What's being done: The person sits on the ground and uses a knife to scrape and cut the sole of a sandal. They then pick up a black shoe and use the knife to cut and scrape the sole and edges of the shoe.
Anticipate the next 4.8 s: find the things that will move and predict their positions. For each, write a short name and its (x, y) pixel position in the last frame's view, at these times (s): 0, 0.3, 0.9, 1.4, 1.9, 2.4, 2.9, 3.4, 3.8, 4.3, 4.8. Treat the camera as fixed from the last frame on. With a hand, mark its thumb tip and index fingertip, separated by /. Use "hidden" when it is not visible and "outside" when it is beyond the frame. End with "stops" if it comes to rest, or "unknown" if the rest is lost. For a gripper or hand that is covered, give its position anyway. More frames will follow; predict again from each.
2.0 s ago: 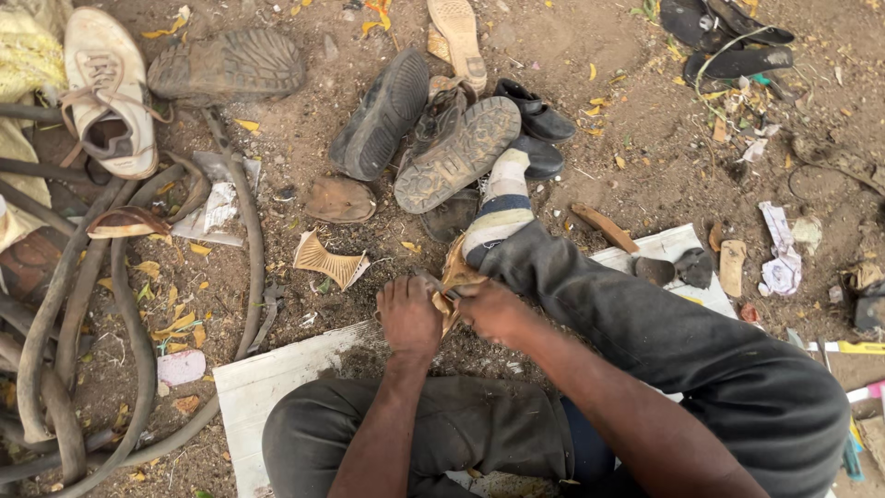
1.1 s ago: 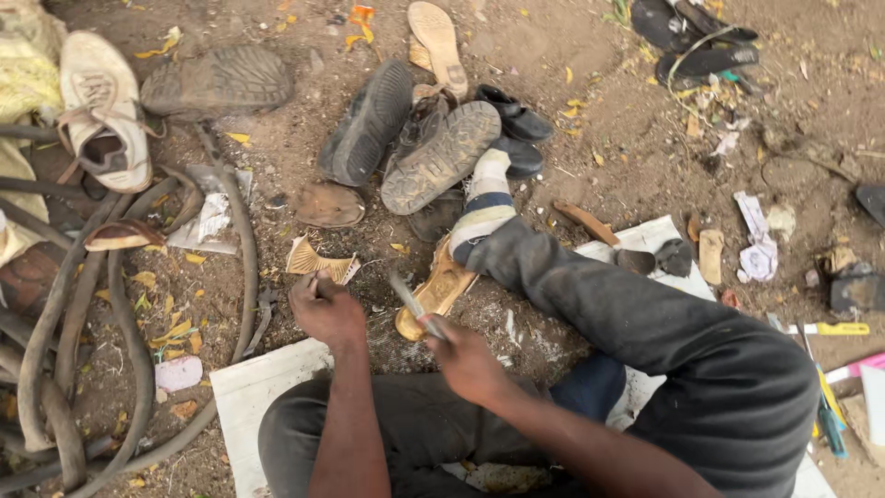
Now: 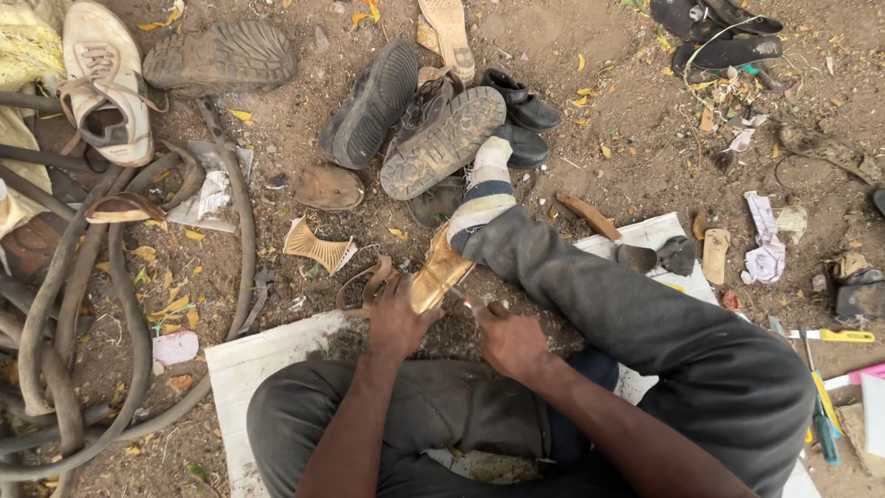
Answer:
gold sandal footbed with black underside: (438, 274) (436, 273) (449, 274) (457, 279) (454, 277) (435, 282) (438, 289) (441, 297) (464, 268) (447, 342) (489, 348)
knife with red-tipped handle: (463, 299) (440, 271) (526, 342) (562, 381) (599, 403) (587, 401) (571, 365) (586, 324) stops
left hand: (440, 316)/(404, 275) (438, 316)/(405, 273) (438, 316)/(410, 280) (447, 308)/(423, 272) (442, 312)/(427, 282) (424, 306)/(406, 272) (432, 283)/(426, 264) (454, 273)/(452, 262) (415, 233)/(420, 216) (441, 335)/(447, 306) (516, 363)/(488, 347)
right hand: (490, 332)/(473, 291) (455, 304)/(447, 275) (518, 359)/(519, 350) (511, 372)/(518, 365) (521, 385)/(519, 368) (511, 382)/(511, 374) (509, 356)/(512, 344) (462, 305)/(458, 302) (457, 264)/(460, 224) (470, 357)/(467, 330) (503, 378)/(491, 361)

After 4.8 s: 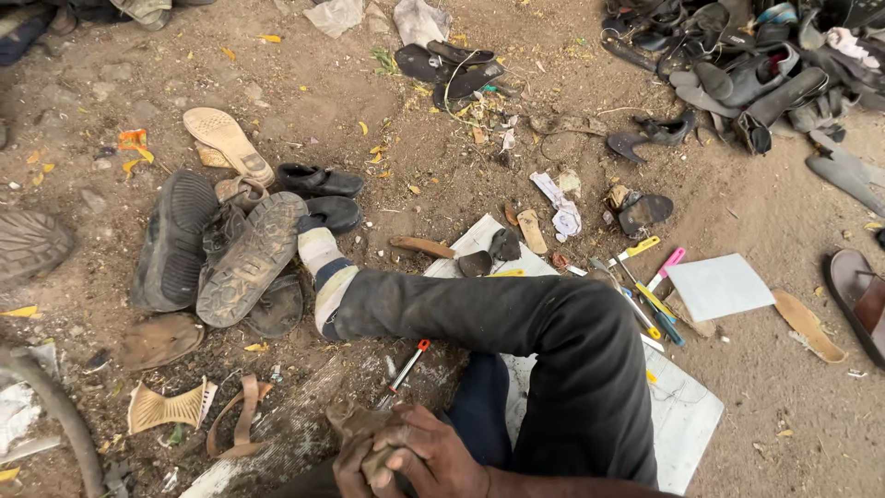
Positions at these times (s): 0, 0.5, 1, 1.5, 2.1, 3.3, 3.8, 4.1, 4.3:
gold sandal footbed with black underside: (362, 440) (297, 422) (290, 424) (232, 452) (289, 431) (315, 440) (319, 431) (313, 432) (315, 441)
knife with yellow-tipped handle: (640, 317) (640, 317) (640, 317) (640, 317) (640, 317) (364, 392) (347, 408) (340, 404) (338, 404)
left hand: (399, 434)/(371, 436) (288, 411)/(273, 414) (283, 424)/(267, 387) (166, 472)/(151, 445) (220, 419)/(230, 395) (276, 356)/(232, 365) (277, 352)/(251, 367) stops
right hand: (392, 456)/(379, 446) (299, 446)/(278, 379) (304, 466)/(285, 372) (404, 398)/(395, 383) (657, 292)/(656, 283) (417, 413)/(419, 414) (360, 418)/(356, 401) stops

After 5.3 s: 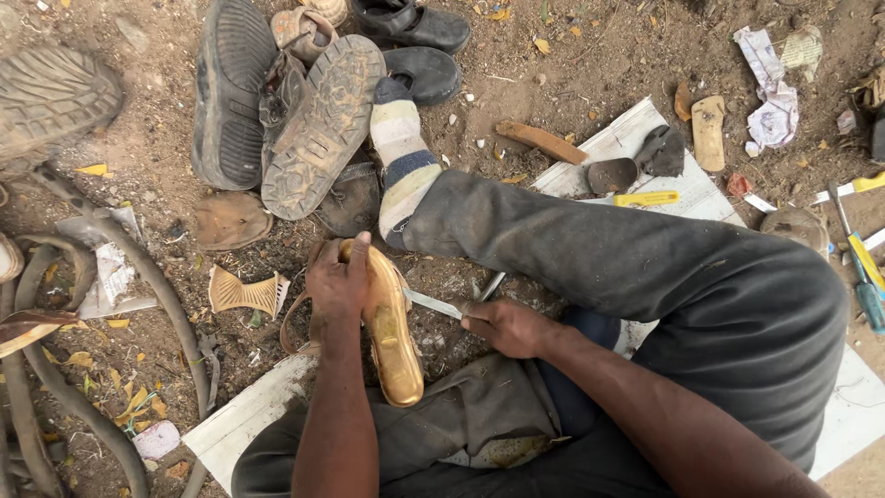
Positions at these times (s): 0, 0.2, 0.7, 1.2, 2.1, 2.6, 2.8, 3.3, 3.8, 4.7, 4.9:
gold sandal footbed with black underside: (389, 325) (387, 327) (381, 330) (380, 336) (386, 336) (387, 338) (388, 337) (390, 333) (410, 324) (363, 268) (355, 267)
knife with yellow-tipped handle: (437, 306) (437, 307) (427, 309) (417, 314) (429, 309) (433, 309) (435, 310) (454, 318) (544, 336) (776, 371) (835, 380)
teal-handled screwdriver: (861, 277) (861, 277) (861, 277) (861, 277) (861, 277) (861, 277) (861, 277) (861, 277) (861, 277) (861, 277) (743, 279)
left hand: (365, 239)/(350, 251) (366, 243)/(351, 252) (356, 242)/(341, 249) (341, 246)/(343, 255) (358, 252)/(354, 259) (372, 246)/(354, 256) (374, 247)/(354, 256) (377, 245)/(359, 255) (405, 239)/(352, 224) (383, 313)/(336, 285) (376, 318)/(326, 293)
right hand: (461, 325)/(452, 313) (461, 331)/(449, 307) (452, 329)/(441, 308) (452, 328)/(435, 313) (460, 327)/(451, 309) (465, 325)/(452, 314) (465, 316)/(448, 304) (467, 324)/(456, 316) (560, 369)/(552, 357) unknown

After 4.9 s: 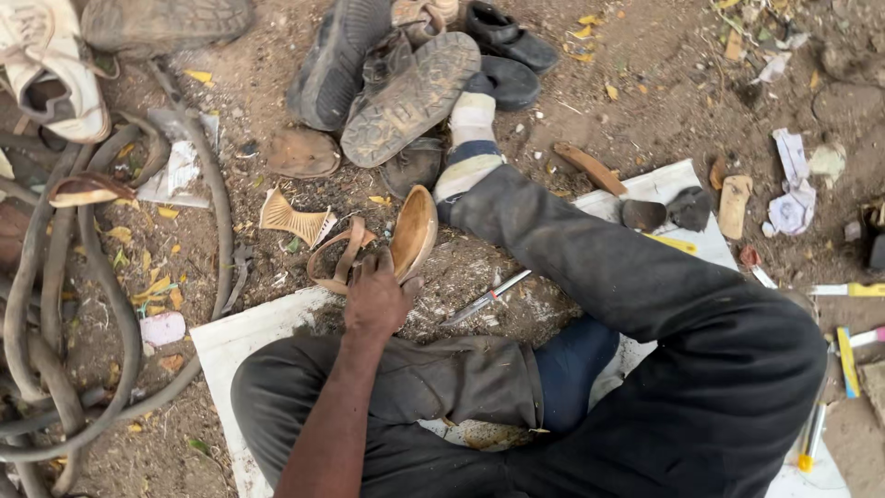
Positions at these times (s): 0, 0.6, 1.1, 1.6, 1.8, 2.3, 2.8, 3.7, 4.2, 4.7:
teal-handled screwdriver: (717, 263) (423, 281) (438, 284) (439, 281) (441, 280) (438, 275) (434, 274) (438, 273) (433, 275) (428, 278)
left hand: (417, 284)/(379, 250) (416, 295)/(389, 264) (417, 298)/(384, 267) (418, 296)/(382, 265) (419, 296)/(384, 265) (412, 298)/(386, 264) (416, 297)/(385, 263) (415, 292)/(384, 261) (416, 292)/(387, 261) (416, 291)/(393, 265)

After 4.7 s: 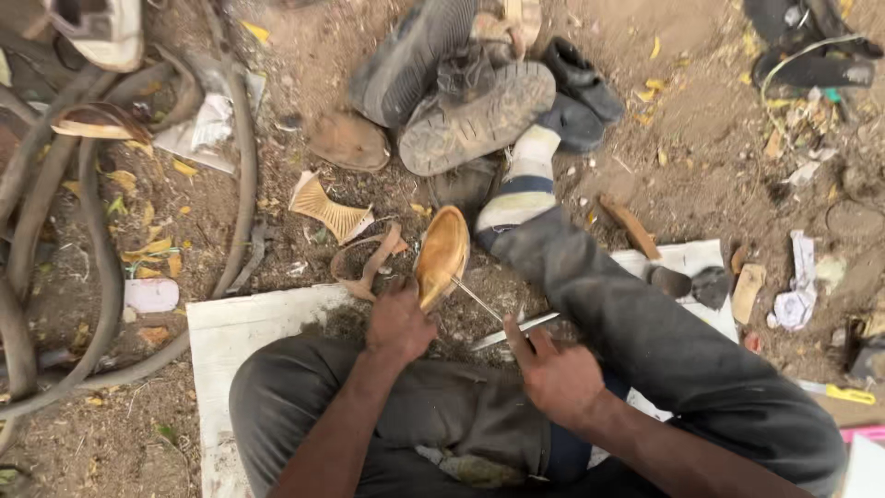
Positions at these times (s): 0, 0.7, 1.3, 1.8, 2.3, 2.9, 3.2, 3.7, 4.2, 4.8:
gold sandal footbed with black underside: (441, 256) (448, 254) (443, 249) (468, 261) (562, 289) (520, 281) (521, 277) (491, 263) (466, 251) (517, 367)
beige wedge sole with pink top: hidden hidden hidden hidden hidden (521, 306) (521, 305) (570, 328) (619, 351) (579, 334)
teal-handled screwdriver: (488, 310) (488, 254) (492, 273) (495, 289) (527, 335) (564, 390) stops
left hand: (435, 309)/(415, 276) (437, 306)/(419, 273) (447, 287)/(418, 257) (470, 276)/(434, 257) (488, 297)/(475, 263) (468, 270)/(463, 271) (466, 255)/(455, 249) (480, 224)/(441, 225) (457, 225)/(418, 206) (544, 368)/(526, 338)
right hand: (527, 349)/(501, 299) (503, 261)/(507, 243) (480, 271)/(484, 268) (508, 303)/(522, 303) (533, 327)/(574, 269) (497, 322)/(542, 272) (489, 337)/(539, 280) (484, 313)/(506, 265) (701, 359)/(671, 326) (598, 346)/(623, 330)

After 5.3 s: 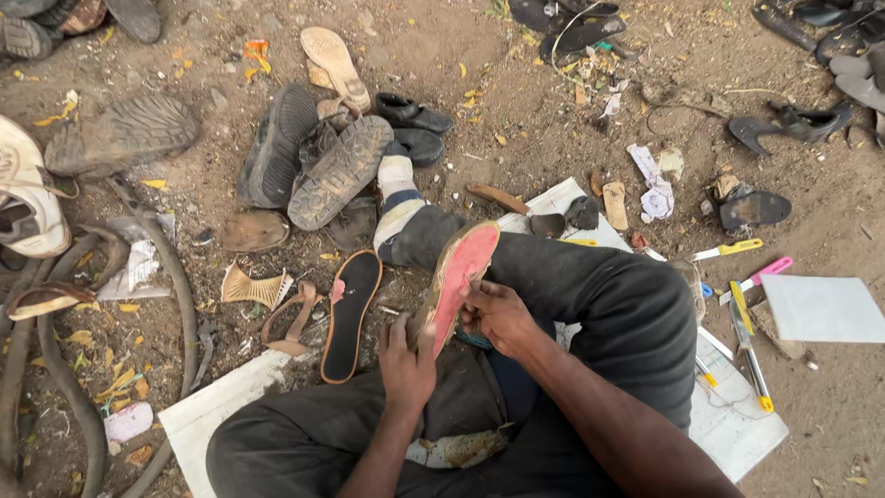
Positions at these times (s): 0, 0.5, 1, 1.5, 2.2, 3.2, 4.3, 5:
beige wedge sole with pink top: (458, 288) (473, 285) (421, 290) (429, 300) (438, 300) (430, 309) (427, 299) (342, 364)
torn pink lining piece: hidden hidden (548, 222) (660, 189) stops
left hand: (435, 330)/(409, 315) (444, 326)/(419, 306) (382, 310)/(381, 314) (376, 310)/(389, 317) (402, 312)/(405, 313) (375, 331)/(377, 310) (358, 306)/(367, 301) (323, 424)/(284, 399)
right hand: (465, 293)/(471, 301) (481, 295)/(488, 303) (571, 234)/(564, 222) (471, 264)/(471, 248) (451, 280)/(461, 264) (498, 246)/(482, 257) (492, 243)/(475, 252) (392, 298)/(395, 279)

